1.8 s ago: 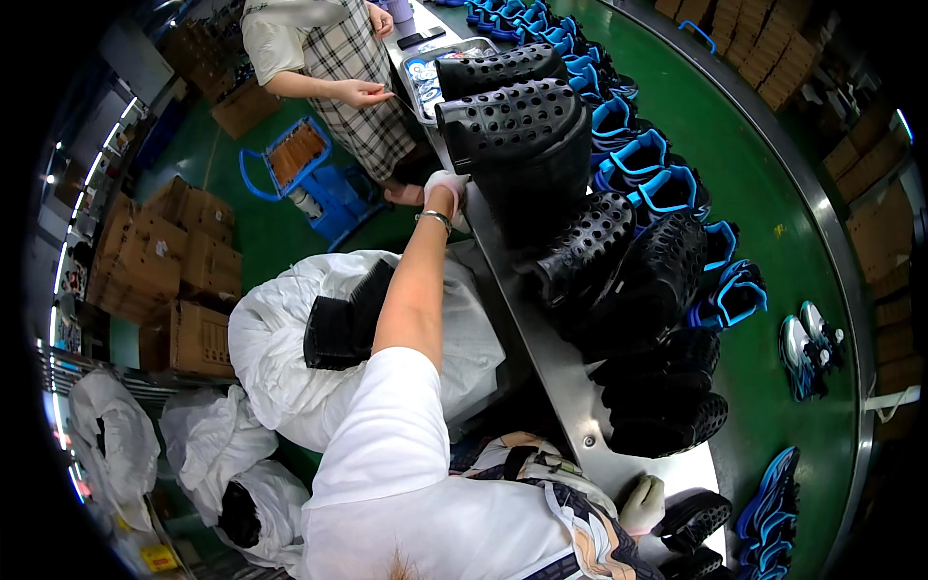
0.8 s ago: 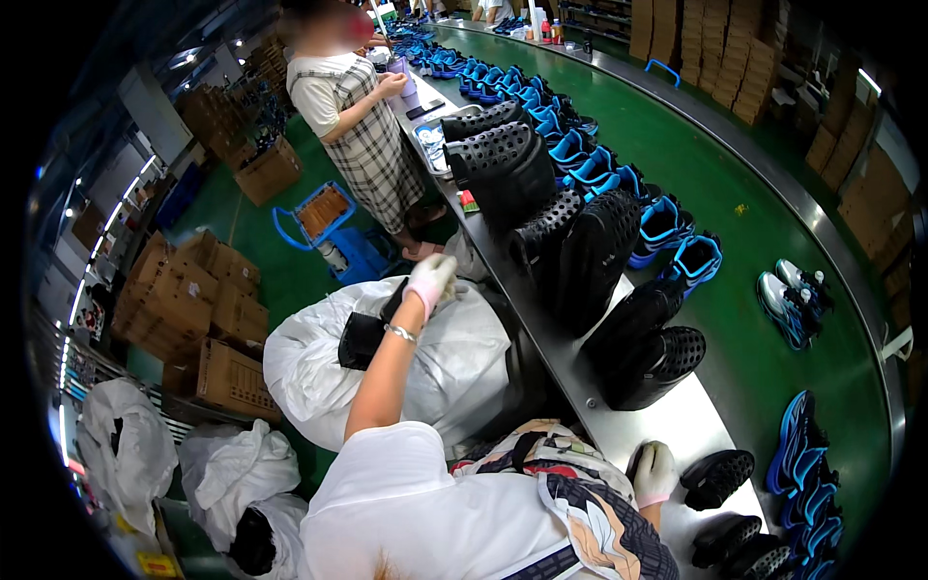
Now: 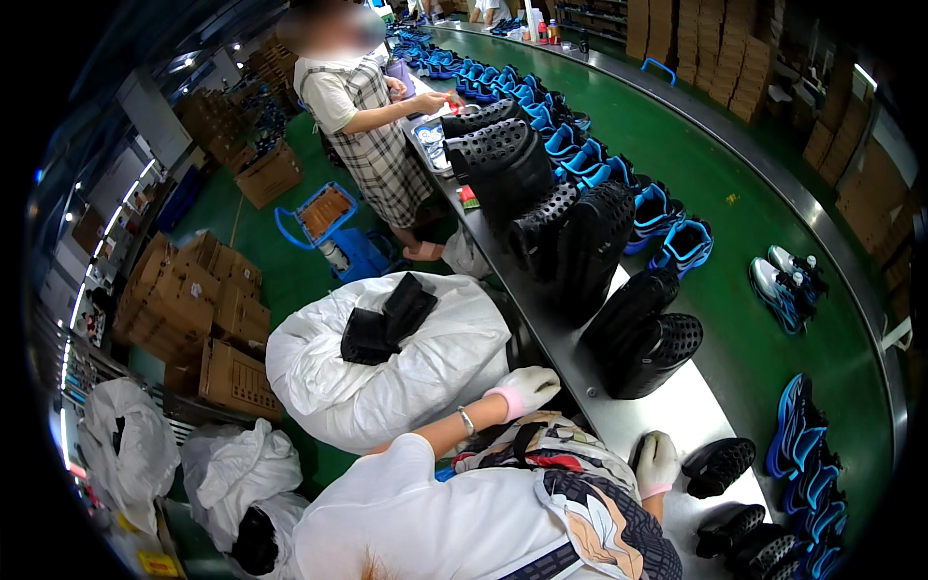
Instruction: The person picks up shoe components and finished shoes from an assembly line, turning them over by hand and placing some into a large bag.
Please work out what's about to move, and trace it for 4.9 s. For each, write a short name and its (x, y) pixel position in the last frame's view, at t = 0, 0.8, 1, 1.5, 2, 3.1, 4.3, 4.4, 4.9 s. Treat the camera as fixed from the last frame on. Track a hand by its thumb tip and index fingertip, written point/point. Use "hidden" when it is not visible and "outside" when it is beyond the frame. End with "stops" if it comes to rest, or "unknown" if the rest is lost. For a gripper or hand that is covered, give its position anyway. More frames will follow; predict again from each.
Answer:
black and blue sneaker: (682, 246) (682, 246) (682, 246) (682, 246) (682, 246) (680, 232) (795, 412) (792, 401) (793, 390)
left hand: (556, 389)/(553, 385) (563, 375)/(565, 358) (565, 376)/(567, 359) (585, 413)/(591, 401) (618, 443)/(624, 438) (584, 441)/(597, 443) (775, 430)/(792, 415) (774, 446)/(786, 422) (799, 402)/(788, 392)
right hand: (651, 439)/(649, 437) (650, 446)/(648, 442) (654, 445)/(653, 443) (647, 461)/(646, 458) (653, 489)/(658, 482) (653, 252)/(655, 242) (779, 471)/(777, 465) (778, 466)/(776, 460) (800, 443)/(794, 439)

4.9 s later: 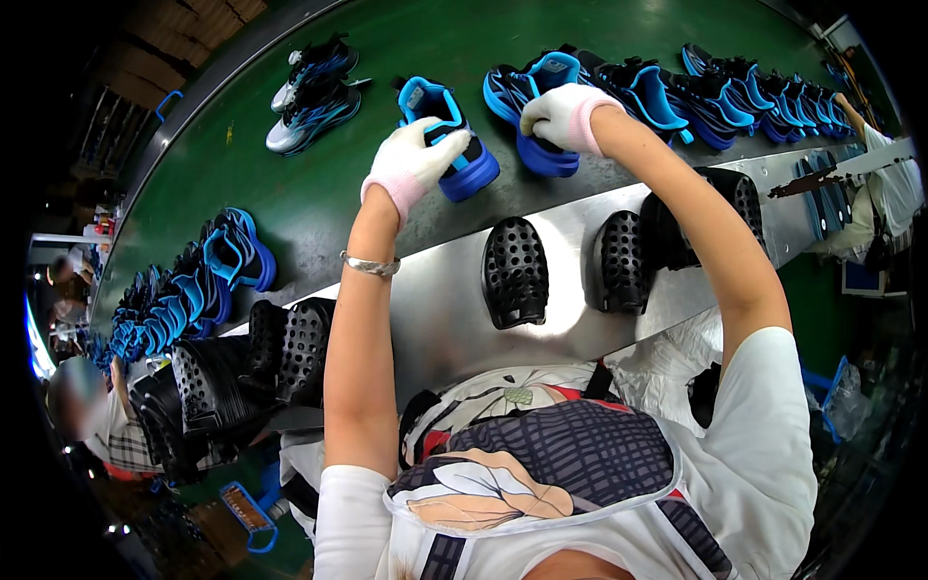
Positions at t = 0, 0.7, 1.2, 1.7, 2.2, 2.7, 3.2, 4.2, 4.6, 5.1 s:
black and blue sneaker: (447, 138) (433, 161) (436, 175) (424, 164) (407, 177) (392, 191) (392, 191) (397, 174) (424, 180) (416, 178)
black and blue sneaker: (532, 109) (495, 143) stops
black perforated shoe insert: (516, 270) (516, 270) (519, 269) (520, 267) (520, 273) (497, 273) (456, 290) (455, 159) (463, 171) hidden
left hand: (466, 136)/(453, 139) (452, 162)/(438, 151) (458, 195)/(449, 193) (461, 199)/(447, 183) (444, 202)/(427, 172) (413, 211)/(449, 204) (402, 243)/(427, 240) (459, 202)/(441, 190) (397, 156)/(386, 142) (374, 154)/(377, 158)
right hand: (541, 130)/(534, 132) (550, 320)/(553, 288) (538, 320)/(548, 279) (542, 317)/(550, 276) (549, 325)/(558, 281) (545, 336)/(540, 287) (491, 335)/(492, 280) (469, 165)/(490, 138) (474, 168)/(485, 137) (429, 187)/(428, 177)

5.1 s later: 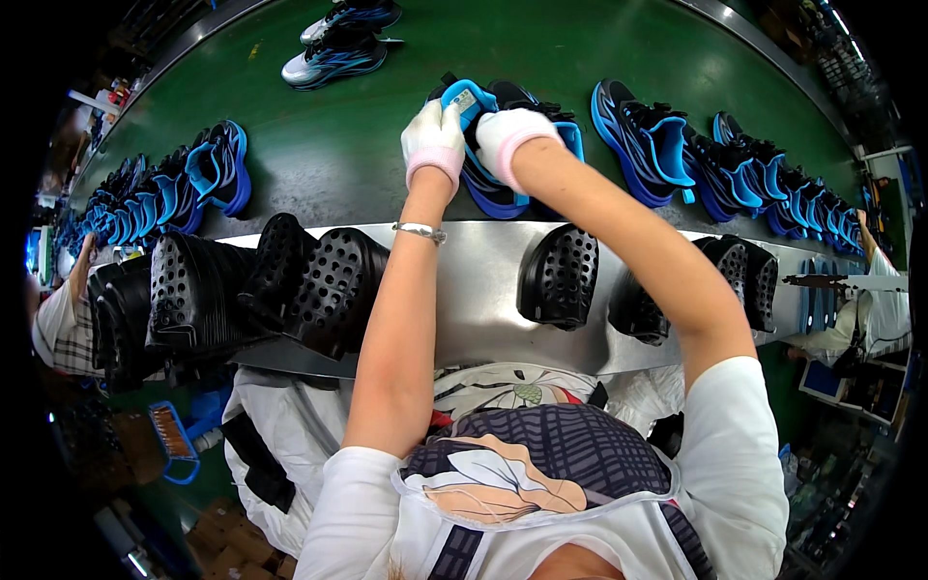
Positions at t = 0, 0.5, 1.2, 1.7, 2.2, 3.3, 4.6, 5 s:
black and blue sneaker: (478, 145) (463, 130) (450, 135) (384, 126) stops
black and blue sneaker: (544, 133) (544, 133) (544, 133) (544, 133) (511, 154) (483, 140) (444, 119) (441, 122)
black perforated shoe insert: (638, 307) (638, 307) (638, 307) (638, 307) (666, 290) (563, 224) hidden hidden
left hand: (453, 105)/(448, 111) (503, 168)/(475, 144) (508, 182)/(484, 183) (513, 161)/(497, 130) (529, 166)/(511, 151) (546, 191)/(553, 183) (506, 179)/(493, 174) (495, 183)/(483, 178)
right hand: (496, 159)/(495, 149) (480, 158)/(485, 144) (459, 145)/(465, 136) (704, 282)/(703, 269) (649, 320)/(662, 296) (586, 266)/(610, 230) (468, 136)/(473, 126) (449, 127)/(460, 123)

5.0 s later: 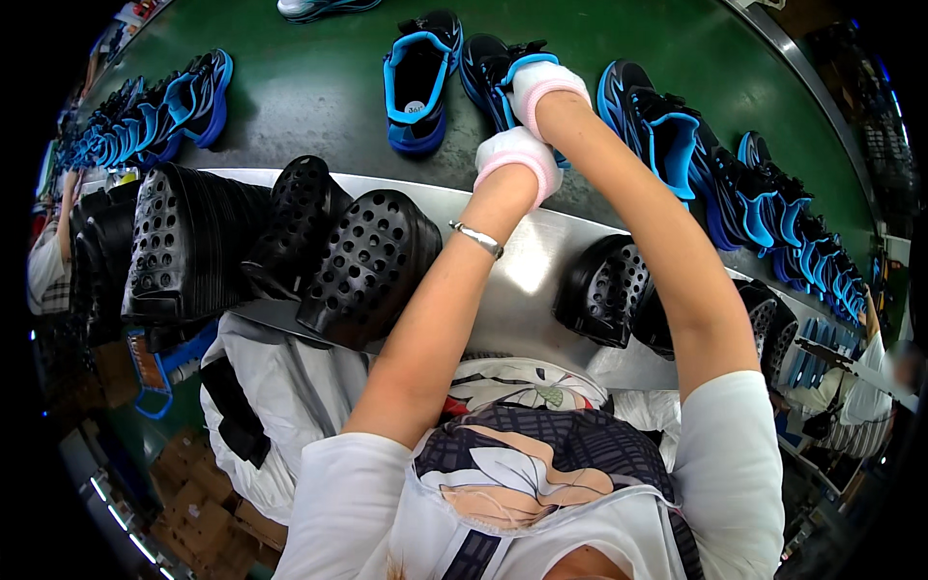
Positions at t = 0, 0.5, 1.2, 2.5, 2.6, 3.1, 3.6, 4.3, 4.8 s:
black and blue sneaker: (505, 90) (501, 90) (451, 79) stops
black and blue sneaker: (652, 128) (652, 128) (652, 128) (652, 128) (652, 128) (589, 111) (587, 102) (592, 97) (588, 89)
black perforated shoe insert: (608, 290) (608, 290) (612, 281) (631, 251) (632, 239) (656, 152) hidden hidden hidden
left hand: (547, 168)/(534, 159) (521, 144)/(500, 112) (613, 216)/(611, 182) (658, 201)/(657, 191) (658, 183)/(653, 178) (638, 208)/(638, 174) (627, 188)/(610, 173) (618, 188)/(611, 177) (612, 172)/(602, 165)
right hand: (512, 97)/(522, 95) (598, 170)/(601, 151) (619, 340)/(643, 301) (638, 315)/(660, 276) (647, 294)/(664, 262) (685, 176)/(699, 166) (611, 130)/(612, 118) (611, 108)/(619, 108) (620, 115)/(628, 108)

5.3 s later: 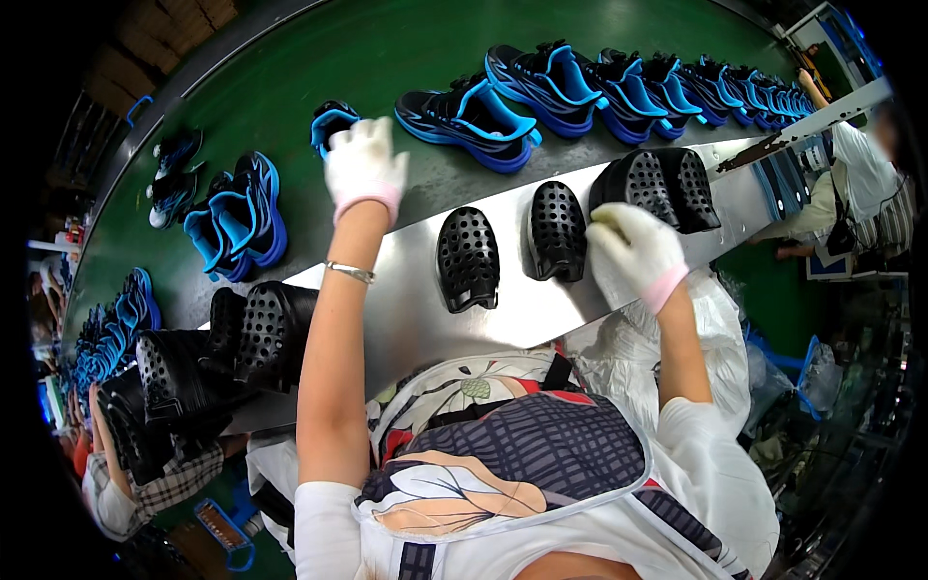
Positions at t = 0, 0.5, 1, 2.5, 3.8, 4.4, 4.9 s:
black and blue sneaker: (336, 133) (314, 166) stops
black and blue sneaker: (467, 125) (460, 128) (416, 127) (393, 136) (375, 128) (369, 133) (358, 148)
black perforated shoe insert: (558, 229) (557, 226) (553, 230) (486, 206) (385, 127) hidden hidden
left hand: (403, 158)/(387, 127) (485, 171)/(466, 167) (435, 180)/(421, 141) (456, 173)/(509, 185) (433, 159)/(422, 158) (434, 167)/(420, 171) (388, 162)/(369, 137)
right hand: (588, 232)/(594, 219) (546, 276)/(558, 250) (542, 272)/(559, 249) (505, 277)/(514, 201) (394, 126)/(416, 116) (378, 139)/(381, 134) (542, 121)/(547, 108)

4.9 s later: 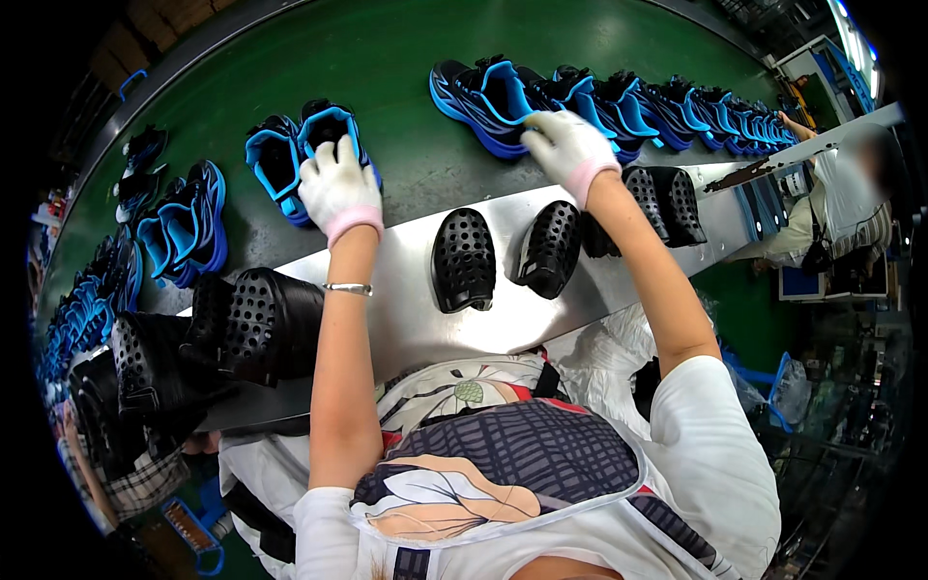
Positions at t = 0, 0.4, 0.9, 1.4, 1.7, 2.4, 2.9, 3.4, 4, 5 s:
black and blue sneaker: (486, 104) (486, 104) (464, 112) (443, 137) (437, 139) (437, 139) (437, 139) (437, 139) (434, 127) (411, 115)
black and blue sneaker: (568, 109) (558, 110) (525, 115) (509, 134) stops
black perforated shoe insert: (464, 258) (464, 258) (464, 258) (464, 258) (464, 258) (511, 255) (489, 216) (474, 163) hidden hidden
left hand: (366, 169)/(349, 141) (438, 259)/(431, 237) (438, 260)/(436, 241) (457, 268)/(455, 250) (449, 260)/(448, 244) (464, 225)/(459, 209) (470, 178)/(490, 175) (443, 146)/(441, 146) (492, 185)/(474, 180) (437, 133)/(417, 128)
right hand: (525, 138)/(530, 124) (558, 113)/(561, 111) (494, 108)/(511, 109) (479, 124)/(498, 129) (511, 226)/(515, 204) (537, 300)/(542, 260) (520, 271)/(521, 211) (497, 183)/(506, 163) (452, 144)/(457, 138) (603, 261)/(606, 226)

